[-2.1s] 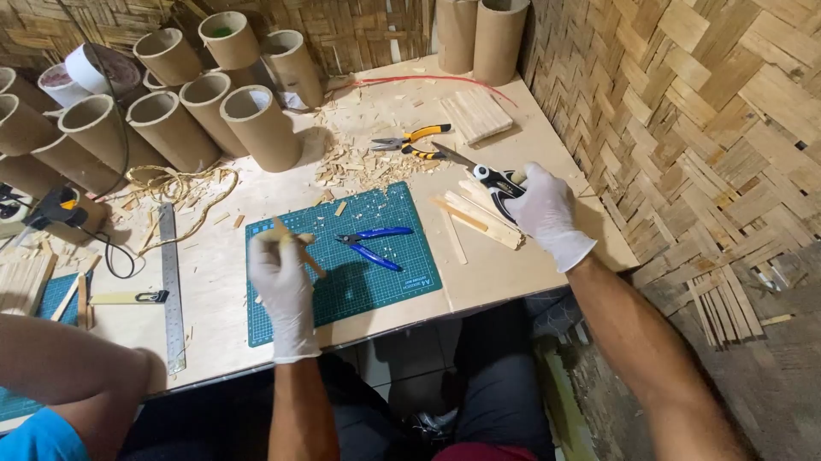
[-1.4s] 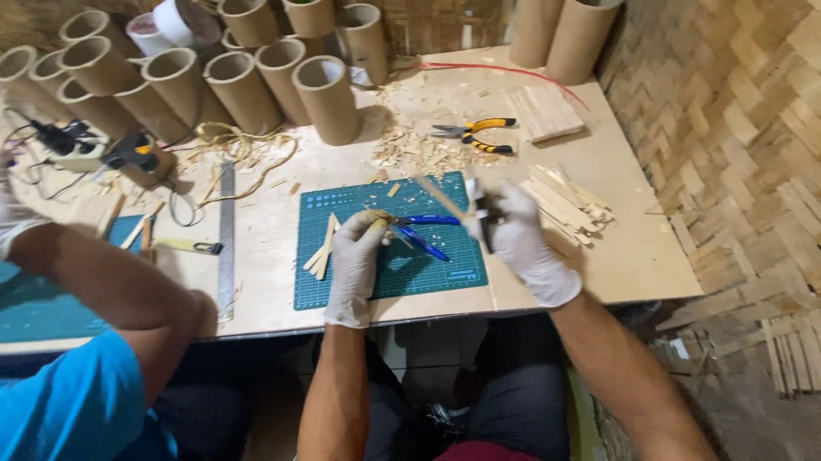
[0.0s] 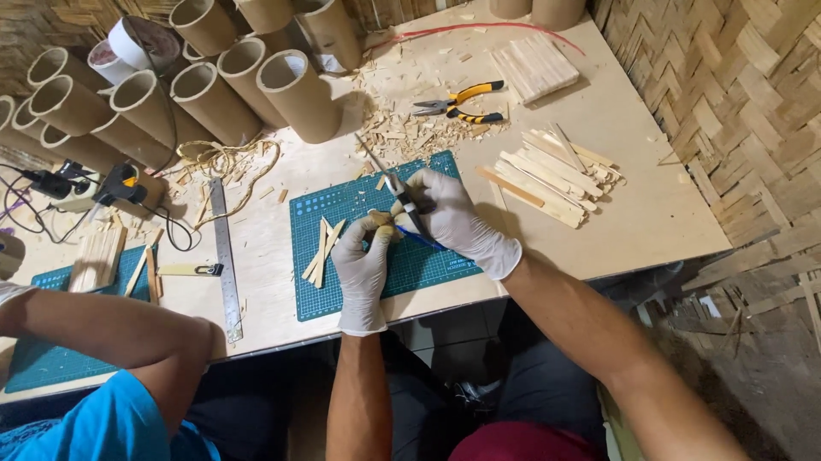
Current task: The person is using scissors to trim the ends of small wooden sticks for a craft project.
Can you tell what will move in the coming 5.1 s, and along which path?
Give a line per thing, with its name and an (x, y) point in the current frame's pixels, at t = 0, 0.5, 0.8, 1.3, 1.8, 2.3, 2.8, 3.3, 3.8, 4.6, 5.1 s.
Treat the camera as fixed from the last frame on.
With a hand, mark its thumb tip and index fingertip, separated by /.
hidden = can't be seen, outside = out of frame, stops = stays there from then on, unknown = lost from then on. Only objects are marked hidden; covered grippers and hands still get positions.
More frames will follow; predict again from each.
black and white scissors: (399, 192) (390, 197) (392, 194) (405, 179) (404, 186) (396, 194) (434, 154) (466, 124) (396, 200) (401, 201) (415, 185)
tan wooden template stick: (382, 218) (367, 214) (371, 214) (378, 219) (380, 218) (386, 220) (405, 209) (417, 194) (391, 220) (392, 222) (402, 226)
pale wooden craft stick: (390, 215) hidden hidden hidden hidden hidden (407, 207) (419, 193) hidden hidden hidden
left hand: (396, 225)/(391, 225) (383, 220)/(379, 219) (386, 220)/(381, 219) (388, 221)/(388, 220) (388, 226)/(393, 226) (393, 226)/(395, 234) (416, 239)/(402, 222) (419, 243)/(406, 221) (409, 234)/(392, 215) (400, 228)/(402, 232) (408, 231)/(409, 230)
right hand: (386, 220)/(398, 194) (388, 226)/(393, 211) (389, 228)/(397, 209) (395, 220)/(409, 198) (389, 218)/(402, 192) (382, 222)/(392, 195) (407, 191)/(423, 169) (427, 174)/(442, 156) (382, 219)/(392, 201) (387, 225)/(397, 198) (398, 220)/(410, 191)

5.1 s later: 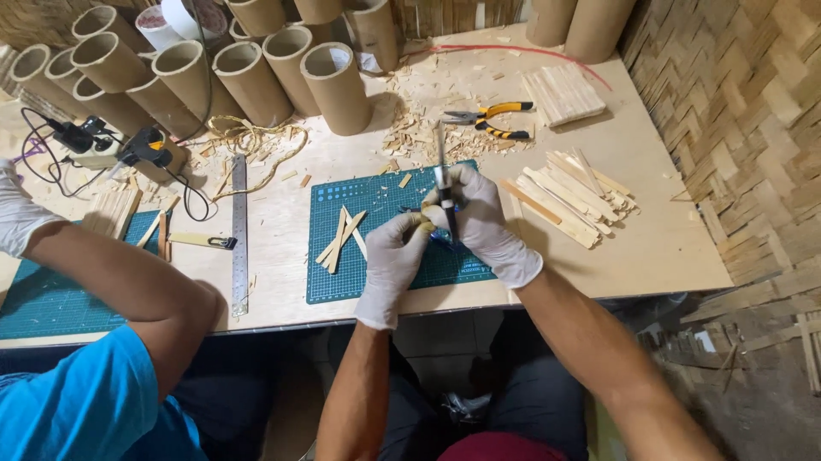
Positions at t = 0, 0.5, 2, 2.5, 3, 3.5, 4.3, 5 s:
black and white scissors: (443, 182) (476, 195) (493, 269) (480, 250) (452, 196) (450, 191) (438, 175) (431, 177)
tan wooden template stick: (425, 220) (456, 233) (476, 237) (461, 222) (434, 174) (433, 170) (423, 160) (415, 163)
pale wooden craft stick: hidden (459, 231) (477, 233) (462, 219) (433, 172) (432, 167) (424, 157) (416, 161)
left hand: (430, 226)/(431, 225) (451, 252)/(468, 265) (473, 246)/(484, 260) (458, 236)/(472, 247) (431, 187)/(444, 194) (431, 180)/(440, 187) (425, 168)/(432, 175) (420, 173)/(426, 180)
right hand: (422, 214)/(437, 188) (445, 246)/(467, 213) (481, 300)/(491, 312) (477, 285)/(493, 304) (446, 229)/(470, 258) (448, 218)/(466, 243) (432, 195)/(449, 221) (432, 195)/(441, 217)

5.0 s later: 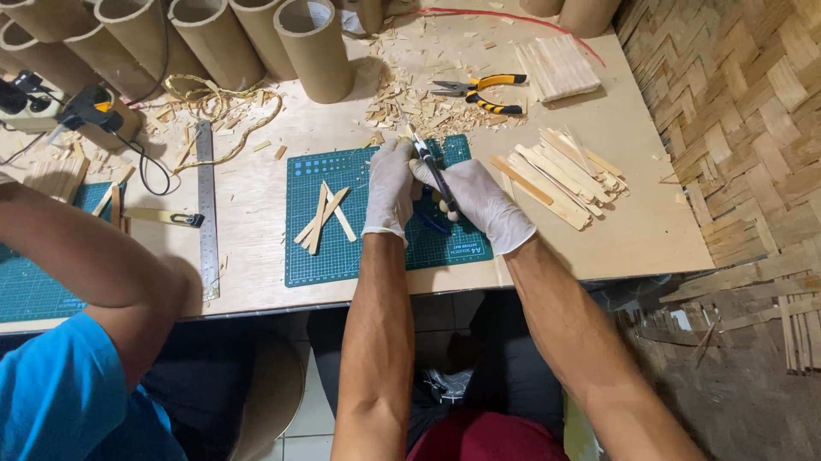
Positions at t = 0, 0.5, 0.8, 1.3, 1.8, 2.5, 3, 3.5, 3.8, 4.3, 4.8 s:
black and white scissors: (422, 151) (434, 149) (516, 125) (550, 158) (576, 139) (570, 142) (476, 162) (442, 172) (437, 181) (425, 196) (474, 149)
tan wooden template stick: (404, 136) (407, 131) (388, 139) (372, 136) (353, 167) (400, 173) (423, 180) (413, 180) (366, 168) (346, 167) (417, 170)
pale wooden craft stick: (405, 133) (409, 129) (390, 138) (376, 136) (364, 165) (345, 204) stops
pale wooden craft stick: hidden hidden hidden hidden hidden hidden (431, 156) (417, 182) (369, 170) (349, 169) (419, 170)
left hand: (409, 147)/(415, 154) (410, 144)/(414, 152) (396, 147)/(409, 150) (376, 142)/(388, 141) (355, 177)/(345, 169) (412, 169)/(399, 153) (424, 176)/(414, 156) (415, 172)/(405, 162) (373, 162)/(371, 158) (346, 161)/(346, 160) (427, 181)/(425, 177)
right hand: (422, 171)/(431, 195) (426, 165)/(438, 192) (505, 172)/(515, 180) (552, 186)/(566, 176) (581, 172)/(589, 162) (575, 176)/(587, 161) (451, 183)/(467, 174) (424, 202)/(437, 191) (438, 209)/(449, 198) (434, 220)/(446, 206) (448, 180)/(460, 159)

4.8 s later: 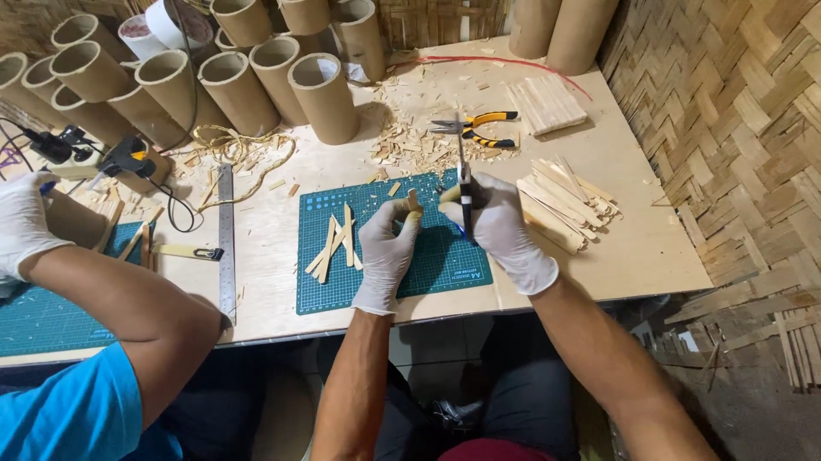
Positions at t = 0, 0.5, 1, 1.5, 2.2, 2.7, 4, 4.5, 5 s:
black and white scissors: (463, 182) (436, 197) (437, 198) (439, 202) (440, 198) (443, 195) (446, 190) stops
right hand: (441, 210)/(451, 192) (410, 214)/(427, 196) (410, 208)/(427, 194) (407, 213)/(422, 200) (408, 214)/(422, 200) (419, 212)/(419, 199) (418, 208)/(426, 194) stops

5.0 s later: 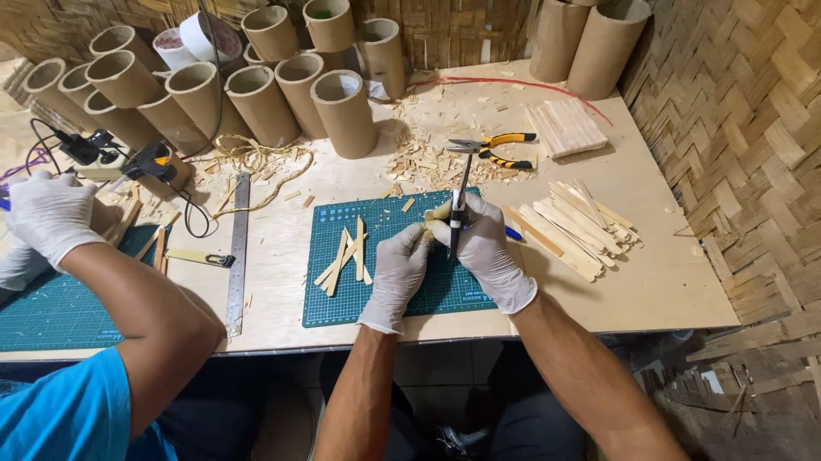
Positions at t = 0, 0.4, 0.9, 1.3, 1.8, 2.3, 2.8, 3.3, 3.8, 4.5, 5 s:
black and white scissors: (458, 207) (477, 183) (489, 200) (489, 282) (479, 298) (473, 294) (468, 287) (468, 286) (447, 226) (436, 222) (478, 222)
tan wooden template stick: (428, 219) (441, 219) (449, 241) (441, 251) (447, 257) (443, 256) (441, 252) (443, 253) (429, 208) (417, 206) (403, 219)
pale wooden craft stick: (431, 216) (442, 216) (450, 236) (443, 246) (448, 252) (444, 251) (442, 247) (444, 248) (430, 204) (417, 202) (404, 217)
left hand: (430, 234)/(438, 236) (439, 233)/(456, 250) (449, 253)/(463, 265) (440, 267)/(456, 280) (448, 278)/(462, 288) (446, 278)/(459, 287) (442, 274)/(456, 284) (445, 272)/(457, 284) (430, 222)/(440, 237) (417, 217)/(424, 225) (404, 225)/(422, 230)
right hand: (428, 228)/(437, 212) (437, 227)/(451, 213) (455, 248)/(470, 238) (475, 310)/(494, 324) (471, 334)/(487, 345) (464, 322)/(481, 333) (462, 318)/(484, 338) (466, 317)/(482, 336) (435, 252)/(468, 283) (430, 239)/(444, 261) (462, 251)/(468, 258)

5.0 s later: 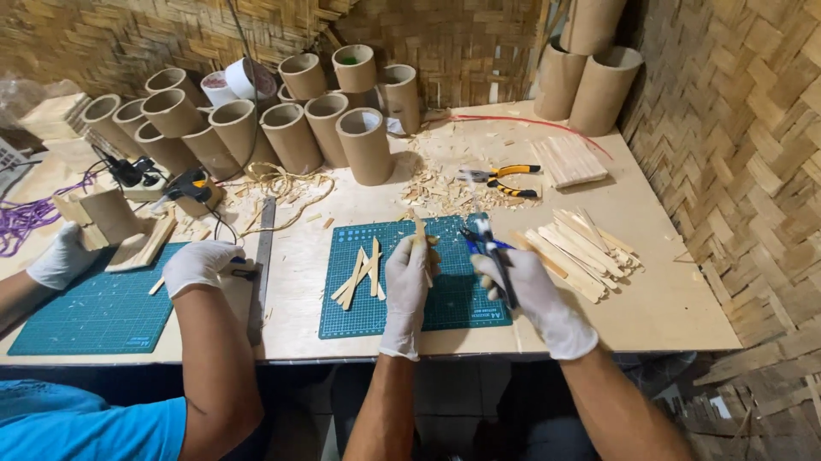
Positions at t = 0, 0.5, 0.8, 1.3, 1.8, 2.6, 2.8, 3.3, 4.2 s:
black and white scissors: (488, 237) (591, 257) (595, 234) (575, 239) (609, 222) (656, 212) (663, 212) (606, 222) (468, 242)
tan wooden template stick: (419, 232) (359, 253) (335, 244) (428, 239) (439, 250) (441, 250) (443, 251) (448, 253) (428, 247)
pale wooden craft stick: (421, 229) (373, 249) (351, 270) (357, 276) stops
pale wooden craft stick: hidden hidden hidden hidden hidden (593, 206) (604, 204) (541, 219) (433, 249)
left hand: (420, 237)/(436, 242) (368, 265)/(360, 256) (341, 253)/(335, 254) (435, 235)/(432, 231) (447, 247)/(443, 245) (451, 246)/(448, 239) (449, 246)/(445, 238) (450, 249)/(447, 239) (431, 245)/(432, 239)
right hand: (473, 263)/(478, 271) (576, 293)/(581, 293) (588, 268)/(601, 277) (591, 264)/(596, 250) (603, 249)/(608, 253) (605, 238)/(624, 232) (614, 238)/(633, 228) (550, 259)/(571, 244) (450, 268)/(457, 252)

